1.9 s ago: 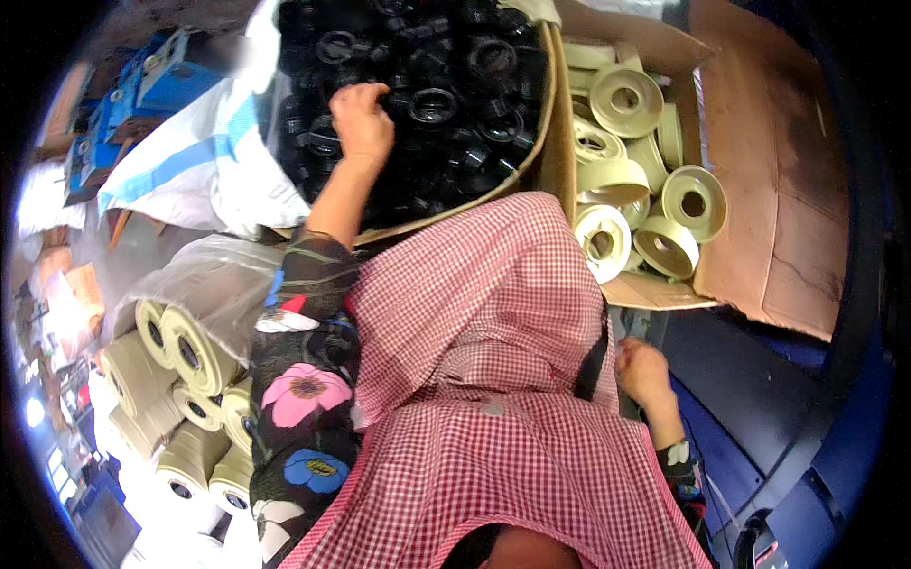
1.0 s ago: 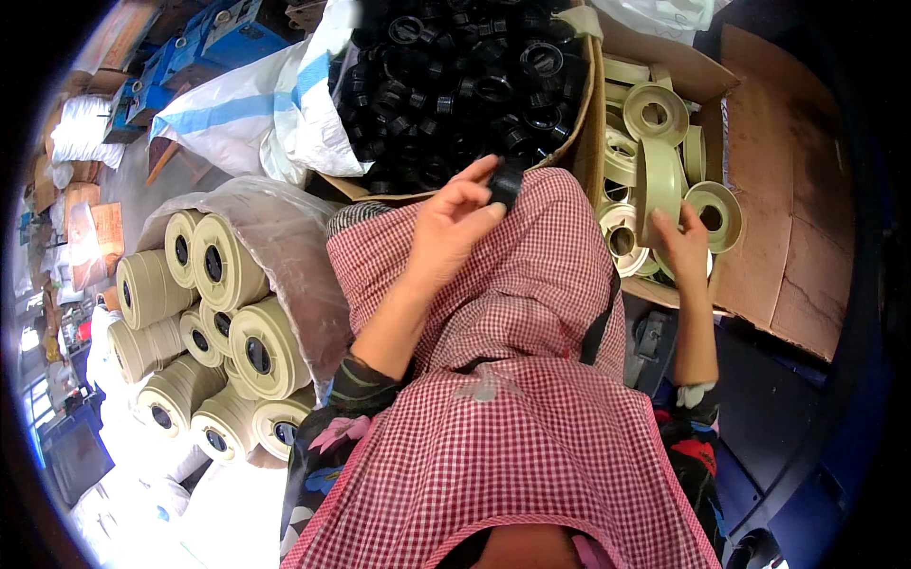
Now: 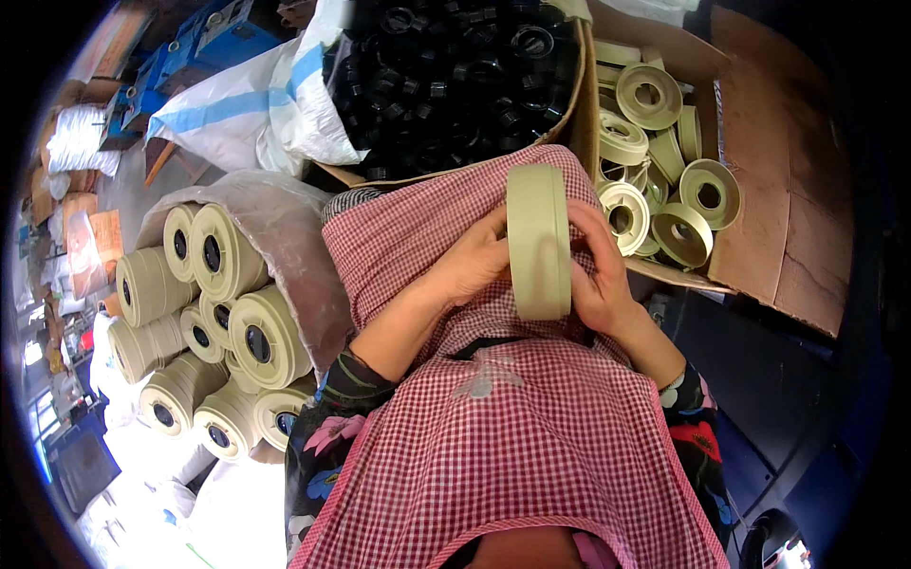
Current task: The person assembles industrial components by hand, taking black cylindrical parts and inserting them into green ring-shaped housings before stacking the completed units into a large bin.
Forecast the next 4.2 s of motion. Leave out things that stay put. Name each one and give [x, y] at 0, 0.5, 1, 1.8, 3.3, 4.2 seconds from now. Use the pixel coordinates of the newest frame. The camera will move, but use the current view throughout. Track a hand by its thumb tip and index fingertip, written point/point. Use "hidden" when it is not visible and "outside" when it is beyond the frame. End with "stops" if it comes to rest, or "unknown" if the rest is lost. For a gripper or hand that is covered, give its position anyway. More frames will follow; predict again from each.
green ring housing: [538, 242] [505, 178] [517, 203] [392, 127] stops
black cylindrical insert: [528, 216] [517, 210] [505, 203] [370, 133] stops
green ring housing: [621, 138] [621, 138] [621, 138] [615, 134] [511, 275] [533, 200]
black cylindrical insert: hidden hidden hidden [485, 72] [533, 294] [512, 185]
left hand: [540, 236]/[538, 207] [516, 197]/[502, 142] [508, 241]/[535, 170] [478, 90]/[480, 76] [497, 248]/[523, 251] [534, 209]/[529, 171]
right hand: [566, 262]/[567, 212] [549, 198]/[549, 150] [532, 169]/[499, 203] [609, 168]/[617, 142] [556, 325]/[535, 320] [556, 211]/[546, 183]

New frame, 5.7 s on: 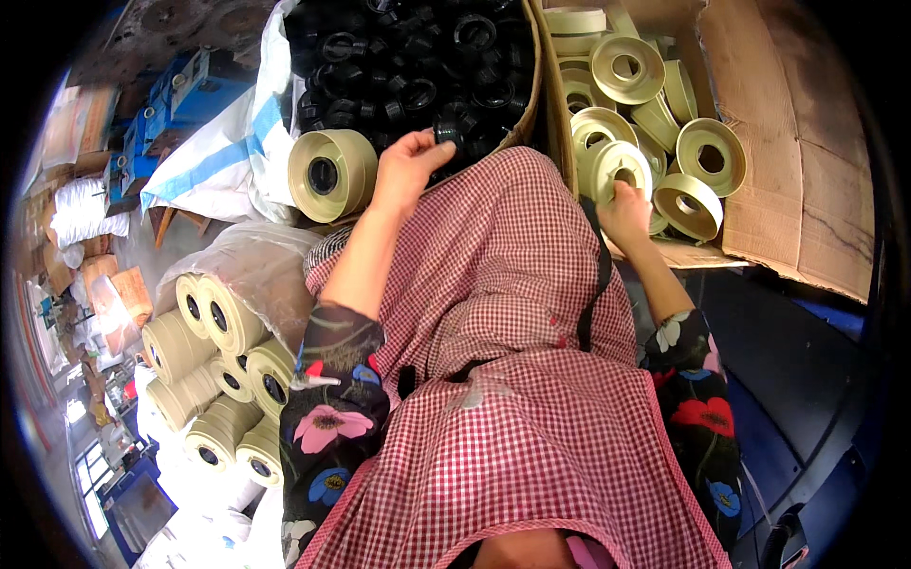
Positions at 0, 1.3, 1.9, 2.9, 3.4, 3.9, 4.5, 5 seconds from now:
green ring housing: [621, 175] [505, 260] [443, 236] [270, 212] stops
black cylindrical insert: [448, 138] hidden hidden [292, 192] stops
green ring housing: [688, 206] [688, 206] [688, 206] [660, 193] [541, 213] [485, 266] [494, 248] [349, 205]
black cylindrical insert: hidden hidden hidden hidden [511, 217] [533, 251] hidden hidden
left hand: [451, 148]/[446, 150] [516, 250]/[527, 206] [475, 227]/[479, 177] [415, 172]/[392, 172] [520, 266]/[508, 245] [492, 259]/[510, 210] [503, 260]/[511, 201] [384, 228]/[371, 179]
right hand: [605, 199]/[614, 190] [556, 223]/[539, 295] [550, 225]/[539, 256] [668, 207]/[678, 199] [595, 277]/[566, 186] [536, 349]/[528, 280] [536, 252]/[536, 198] [560, 176]/[543, 209]

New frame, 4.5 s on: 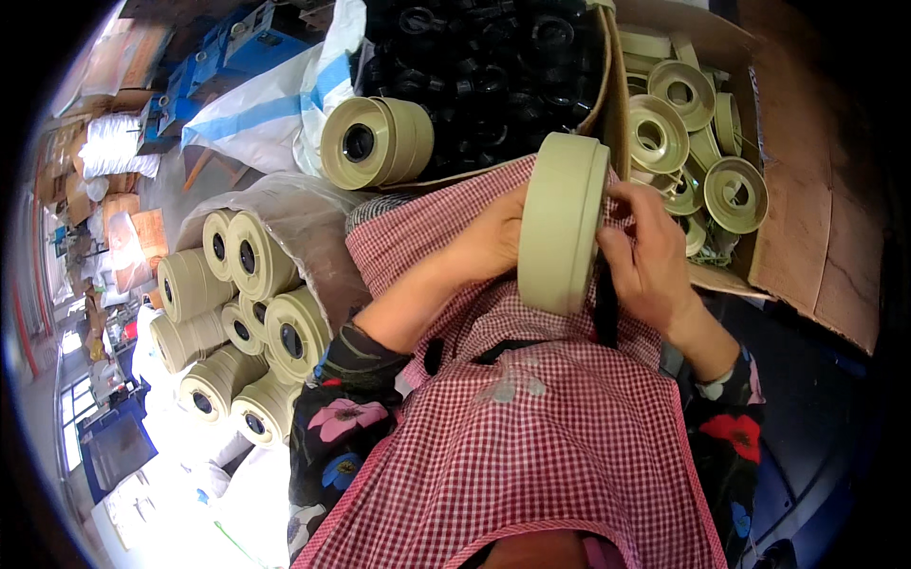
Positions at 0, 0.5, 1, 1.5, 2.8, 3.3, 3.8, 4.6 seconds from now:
green ring housing: [564, 223] [430, 154] [347, 147] [356, 144] stops
green ring housing: hidden hidden hidden [680, 207] [563, 212] [316, 118] [323, 142] [323, 142]
black cylindrical insert: hidden hidden hidden hidden hidden [300, 109] [323, 140] [323, 140]
green ring housing: [735, 195] [735, 195] [735, 195] [735, 195] [735, 195] [736, 197] [723, 205] [641, 153]
left hand: [573, 235]/[581, 186] [451, 189]/[450, 139] [355, 140]/[336, 127] [453, 117]/[451, 112] [561, 222]/[568, 169] [317, 115]/[294, 91] [412, 100]/[406, 86] [596, 178]/[586, 159]
right hand: [596, 238]/[599, 191] [623, 175]/[602, 203] [627, 226]/[643, 217] [703, 205]/[690, 205] [610, 231]/[580, 273] [762, 183]/[781, 177] [732, 214]/[743, 207] [670, 197]/[661, 152]

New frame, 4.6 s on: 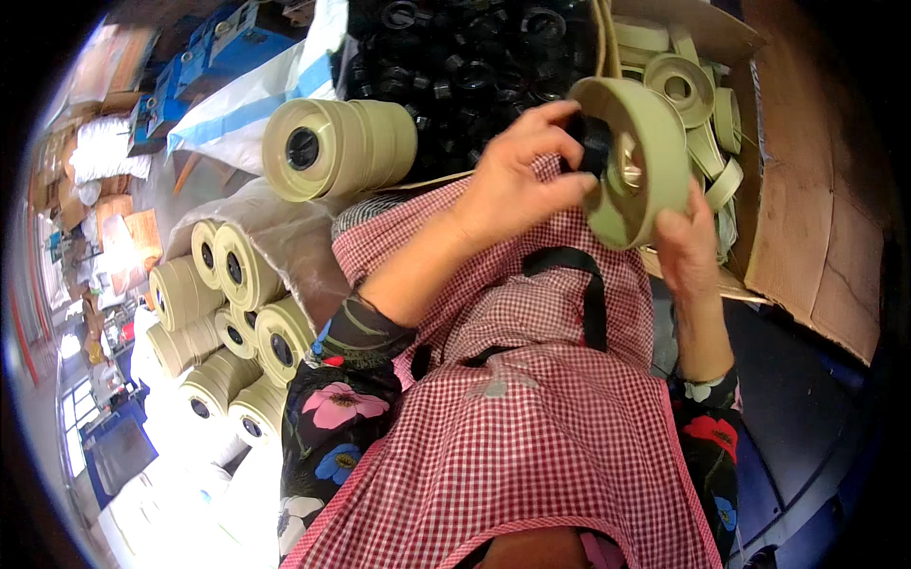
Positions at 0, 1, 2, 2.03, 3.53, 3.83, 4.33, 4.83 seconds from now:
green ring housing: [406, 139] [406, 139] [416, 142] [415, 142] [151, 302] [166, 332] [183, 346] [193, 341]
black cylindrical insert: hidden hidden hidden hidden hidden [156, 343] [175, 353] [188, 350]
green ring housing: [389, 142] [389, 142] [402, 143] [401, 143] [169, 320] [196, 345] [208, 346] [222, 344]
green ring housing: [370, 145] [370, 145] [385, 143] [385, 143] [184, 337] [210, 350] [220, 347] [232, 343]
green ring housing: [350, 147] [350, 147] [370, 143] [369, 143] [199, 350] [222, 354] [232, 346] [240, 339]
green ring housing: [303, 149] [303, 149] [357, 143] [356, 143] [215, 355] [236, 351] [244, 342] [249, 333]
green ring housing: [633, 162] [524, 290] [313, 141] [310, 143] [214, 389] [238, 371] [251, 350] [254, 334]
black cylindrical insert: [587, 145] [567, 310] [302, 145] [299, 147] hidden hidden hidden hidden
left hand: [585, 187]/[575, 166] [513, 262]/[543, 275] [314, 143]/[279, 127] [304, 142]/[268, 126] [193, 399]/[190, 353] [219, 368]/[211, 350] [254, 362]/[260, 351] [251, 353]/[261, 338]
right hand: [663, 209]/[655, 156] [548, 356]/[513, 366] [422, 124]/[436, 139] [419, 123]/[432, 138] [185, 342]/[151, 305] [193, 357]/[159, 371] [200, 362]/[174, 379] [207, 368]/[188, 379]

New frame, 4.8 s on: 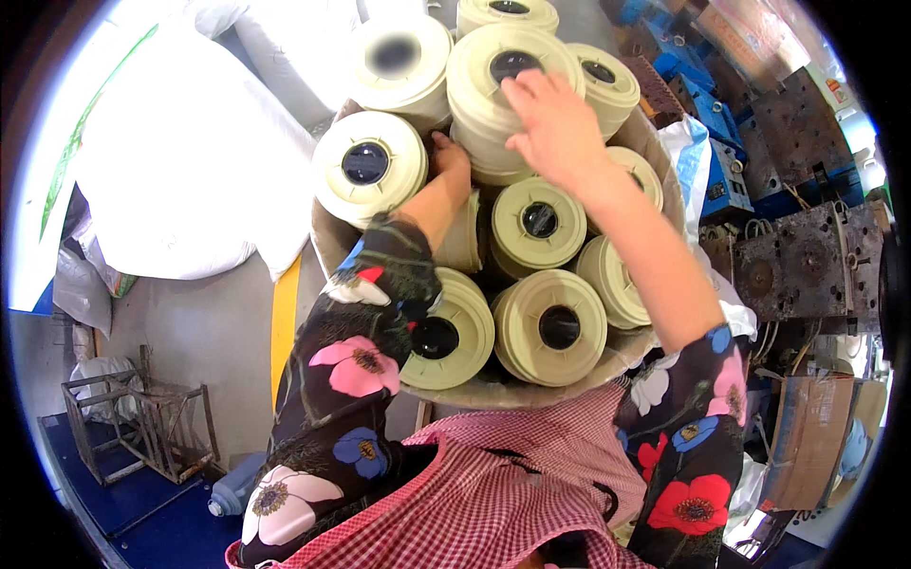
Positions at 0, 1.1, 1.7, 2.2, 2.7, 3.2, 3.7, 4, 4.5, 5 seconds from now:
green ring housing: [514, 74] [512, 66] [514, 57] [540, 67] stops
black cylindrical insert: [515, 68] [516, 57] [518, 49] [582, 97] hidden hidden hidden hidden hidden hidden
green ring housing: [494, 119] [500, 109] [503, 96] [577, 142] hidden hidden hidden hidden hidden hidden
green ring housing: [491, 137] [501, 128] [498, 116] [578, 165] hidden hidden hidden hidden hidden hidden
green ring housing: [492, 151] [506, 145] [497, 132] [586, 182] hidden hidden hidden hidden hidden hidden
green ring housing: [494, 164] [510, 159] [499, 148] [592, 197] hidden hidden hidden hidden hidden hidden
green ring housing: [497, 176] [516, 177] [500, 169] [590, 215] hidden hidden hidden hidden hidden hidden
left hand: [438, 131]/[444, 141] [448, 119]/[467, 126] [441, 102]/[455, 122] [574, 190]/[573, 179] [681, 392]/[686, 360] [732, 331]/[738, 295] [696, 377]/[707, 361] [674, 404]/[691, 391] [659, 442]/[680, 434] [679, 436]/[688, 428]
right hand: [519, 129]/[515, 82] [526, 102]/[519, 58] [594, 169]/[606, 119] [668, 428]/[673, 422] [620, 444]/[623, 441] [614, 457]/[617, 452] [612, 453]/[610, 451] [625, 458]/[626, 454] [666, 519]/[665, 526] [628, 526]/[622, 529]

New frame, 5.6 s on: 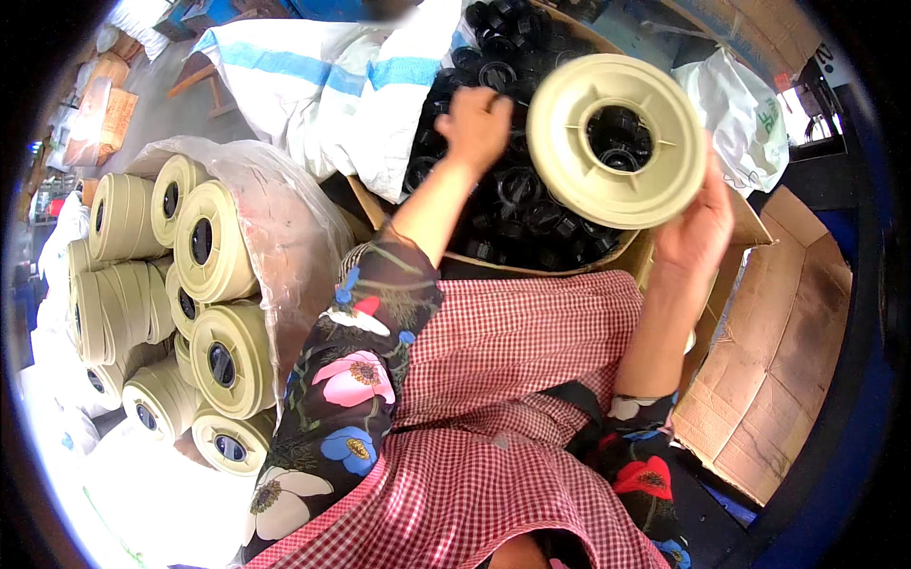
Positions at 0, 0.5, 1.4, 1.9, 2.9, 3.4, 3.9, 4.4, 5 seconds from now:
green ring housing: [616, 141] [575, 139] [562, 137] [521, 141] [526, 136] [545, 147] [560, 157] [561, 168] [403, 148]
black cylindrical insert: hidden [583, 133] [541, 134] hidden hidden [530, 129] [546, 140] [554, 150] [408, 144]
left hand: [500, 106]/[495, 103] [517, 123]/[530, 128] [553, 128]/[542, 106] [530, 128]/[537, 134] [537, 136]/[524, 125] [557, 133]/[536, 125] [562, 147]/[542, 132] [567, 161]/[548, 133] [414, 160]/[409, 123]
right hand: [708, 160]/[695, 134] [655, 135]/[615, 124] [582, 140]/[564, 124] [554, 177]/[556, 119] [567, 131]/[553, 146] [576, 136]/[548, 156] [573, 136]/[553, 134] [556, 142]/[533, 158] [669, 168]/[664, 167]

